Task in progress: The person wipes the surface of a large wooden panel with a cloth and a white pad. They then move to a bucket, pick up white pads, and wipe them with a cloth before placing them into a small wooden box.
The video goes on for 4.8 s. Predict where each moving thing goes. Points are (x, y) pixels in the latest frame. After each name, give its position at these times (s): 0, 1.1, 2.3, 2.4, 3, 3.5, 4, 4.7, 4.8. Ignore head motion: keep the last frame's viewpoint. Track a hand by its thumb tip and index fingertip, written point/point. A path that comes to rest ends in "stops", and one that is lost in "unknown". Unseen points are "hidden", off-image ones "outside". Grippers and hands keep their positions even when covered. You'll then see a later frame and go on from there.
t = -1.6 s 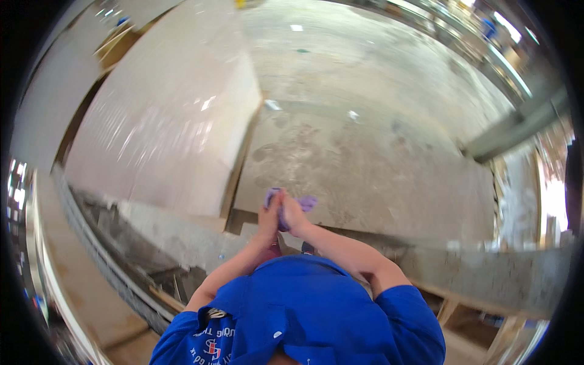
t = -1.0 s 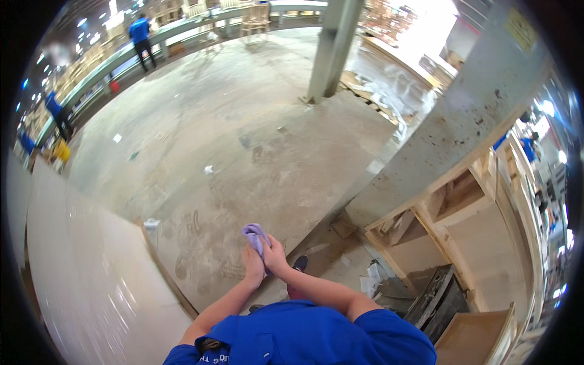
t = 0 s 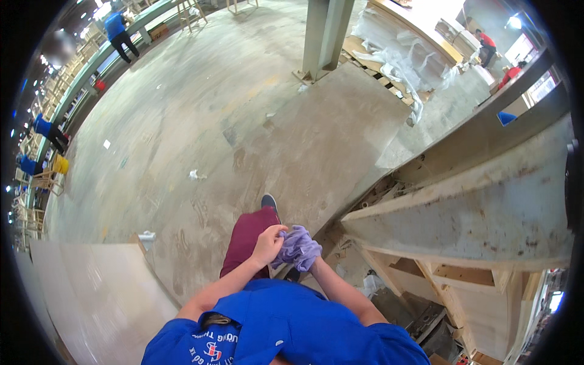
purple cloth: (297, 248) (348, 103) (408, 54) (411, 55) (443, 82) (462, 97) (472, 90) (480, 76) (476, 70)
left hand: (284, 238)/(286, 229) (346, 84)/(354, 78) (416, 36)/(415, 38) (418, 35)/(417, 37) (441, 75)/(441, 75) (460, 84)/(460, 84) (467, 78)/(466, 80) (476, 68)/(478, 72) (472, 64)/(473, 68)
right hand: (278, 246)/(278, 239) (331, 104)/(329, 99) (402, 48)/(403, 54) (401, 48)/(404, 53) (440, 81)/(440, 84) (458, 89)/(457, 90) (470, 84)/(468, 85) (476, 71)/(474, 72) (475, 67)/(474, 68)

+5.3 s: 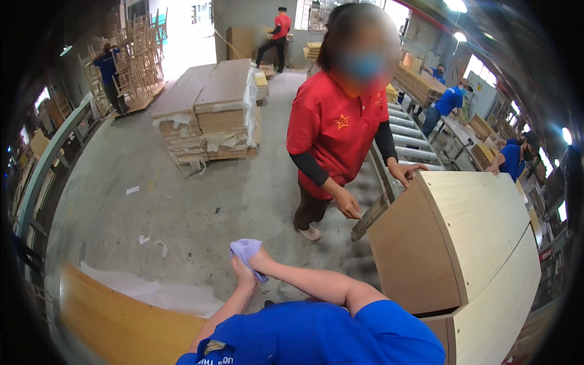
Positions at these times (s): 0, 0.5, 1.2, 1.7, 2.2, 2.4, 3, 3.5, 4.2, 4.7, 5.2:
purple cloth: (246, 254) (243, 165) (246, 128) (261, 102) (275, 93) (272, 92) (294, 73) (306, 66) (344, 63) (370, 69) (372, 72)
small white pad-like pouch: hidden hidden (347, 97) (347, 97) (347, 97) (347, 97) (347, 97) (347, 97) (346, 98) (357, 80) (388, 94)
left hand: (241, 251)/(251, 248) (240, 177)/(238, 174) (253, 132)/(257, 127) (265, 105)/(268, 104) (284, 94)/(282, 97) (281, 94)/(279, 96) (298, 71)/(301, 75) (309, 65)/(312, 69) (346, 66)/(347, 65) (372, 70)/(375, 70) (374, 74)/(375, 74)
right hand: (237, 250)/(236, 252) (236, 158)/(234, 158) (286, 145)/(289, 146) (289, 176)/(291, 181) (377, 87)/(384, 86) (365, 75)/(369, 79) (335, 106)/(334, 107) (351, 113)/(350, 114) (344, 108)/(345, 110) (357, 92)/(360, 93) (390, 102)/(390, 99)

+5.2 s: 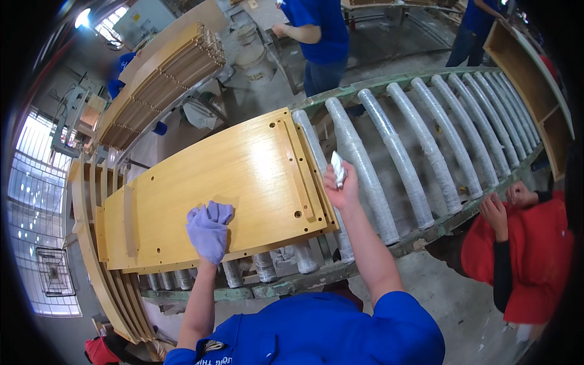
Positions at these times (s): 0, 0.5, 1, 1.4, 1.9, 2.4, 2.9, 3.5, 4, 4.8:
small white pad-like pouch: (338, 170) (311, 139) (286, 129) (284, 130) (292, 151) (310, 197) (323, 220) (287, 114) (284, 110) (294, 146)
left hand: (217, 220)/(217, 215) (218, 219)/(216, 219) (217, 220)/(213, 219) (215, 219)/(217, 217) (215, 222)/(217, 220) (215, 224)/(217, 221) (212, 224)/(217, 221) (210, 222)/(206, 212) (211, 226)/(201, 212) (208, 226)/(201, 213)
right hand: (343, 161)/(326, 163) (312, 139)/(307, 139) (281, 128)/(286, 124) (279, 130)/(288, 132) (286, 150)/(296, 155) (304, 195)/(313, 200) (325, 211)/(324, 211) (284, 107)/(290, 109) (278, 109)/(290, 110) (291, 144)/(304, 146)

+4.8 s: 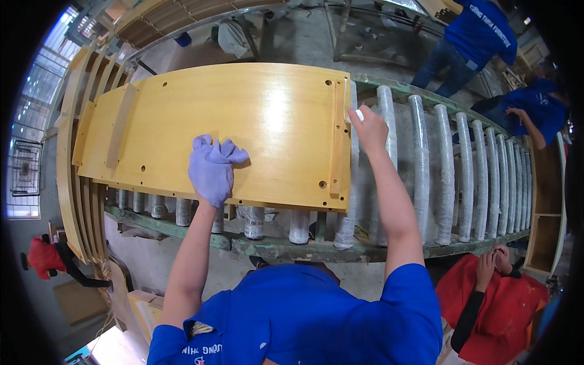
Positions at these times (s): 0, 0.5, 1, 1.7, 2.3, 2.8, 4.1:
purple cloth: (214, 168) (215, 168) (214, 170) (198, 248) (157, 298) (131, 276) (116, 240)
small white pad-like pouch: (358, 115) (360, 127) (360, 180) (347, 195) (150, 153) (139, 90) (132, 160)
left hand: (225, 155)/(223, 139) (226, 151)/(229, 143) (224, 154)/(228, 147) (194, 235)/(196, 224) (148, 290)/(152, 284) (127, 267)/(131, 264) (116, 230)/(119, 231)
right hand: (350, 110)/(359, 118) (353, 123)/(364, 131) (352, 176)/(363, 181) (349, 195)/(338, 182) (149, 143)/(147, 151) (132, 87)/(143, 87) (126, 156)/(134, 153)

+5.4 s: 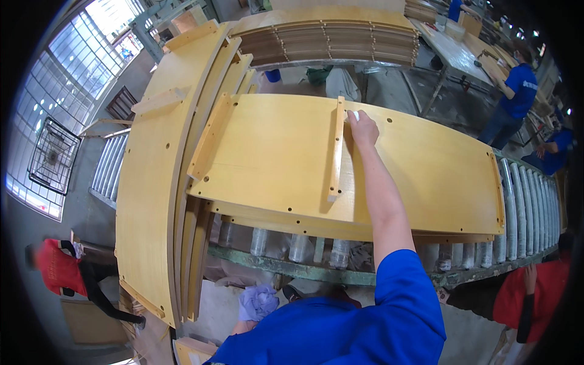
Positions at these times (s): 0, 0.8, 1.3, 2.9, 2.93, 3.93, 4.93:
purple cloth: (258, 303) (267, 297) (279, 288) (286, 228) (287, 227) (294, 233) (279, 228)
small white pad-like pouch: (354, 116) (354, 186) (354, 202) (208, 143) (209, 139) (234, 100) (215, 133)
left hand: (269, 296)/(269, 290) (263, 283)/(278, 281) (269, 269)/(283, 266) (288, 211)/(288, 218) (289, 212)/(290, 219) (303, 223)/(299, 218) (288, 215)/(285, 223)
right hand: (348, 110)/(356, 116) (346, 183)/(356, 187) (348, 201)/(354, 198) (204, 150)/(215, 142) (206, 144)/(216, 137) (222, 97)/(232, 91) (207, 139)/(221, 131)

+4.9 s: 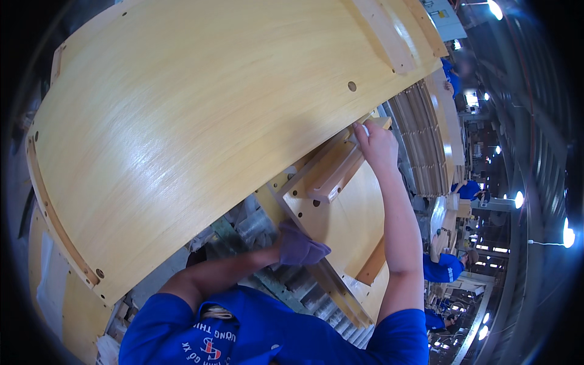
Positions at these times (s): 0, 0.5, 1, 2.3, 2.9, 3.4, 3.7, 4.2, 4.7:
purple cloth: (300, 246) (301, 244) (304, 241) (234, 260) (224, 256) (249, 270) (251, 271) (262, 278) (286, 292)
small white pad-like pouch: (364, 130) (350, 142) (315, 182) (321, 221) (342, 262) (348, 276) (349, 279) (355, 291) (361, 302)
left hand: (321, 248)/(312, 249) (320, 242)/(312, 245) (318, 224)/(316, 234) (250, 263)/(256, 257) (239, 261)/(245, 259) (270, 271)/(260, 274) (263, 271)/(260, 276) (274, 283)/(270, 283) (298, 295)/(291, 296)
right hand: (355, 123)/(365, 133) (342, 137)/(353, 147) (305, 175)/(323, 185) (317, 215)/(322, 221) (344, 257)/(342, 263) (351, 270)/(348, 277) (352, 272)/(347, 279) (361, 287)/(355, 292) (368, 300)/(361, 304)

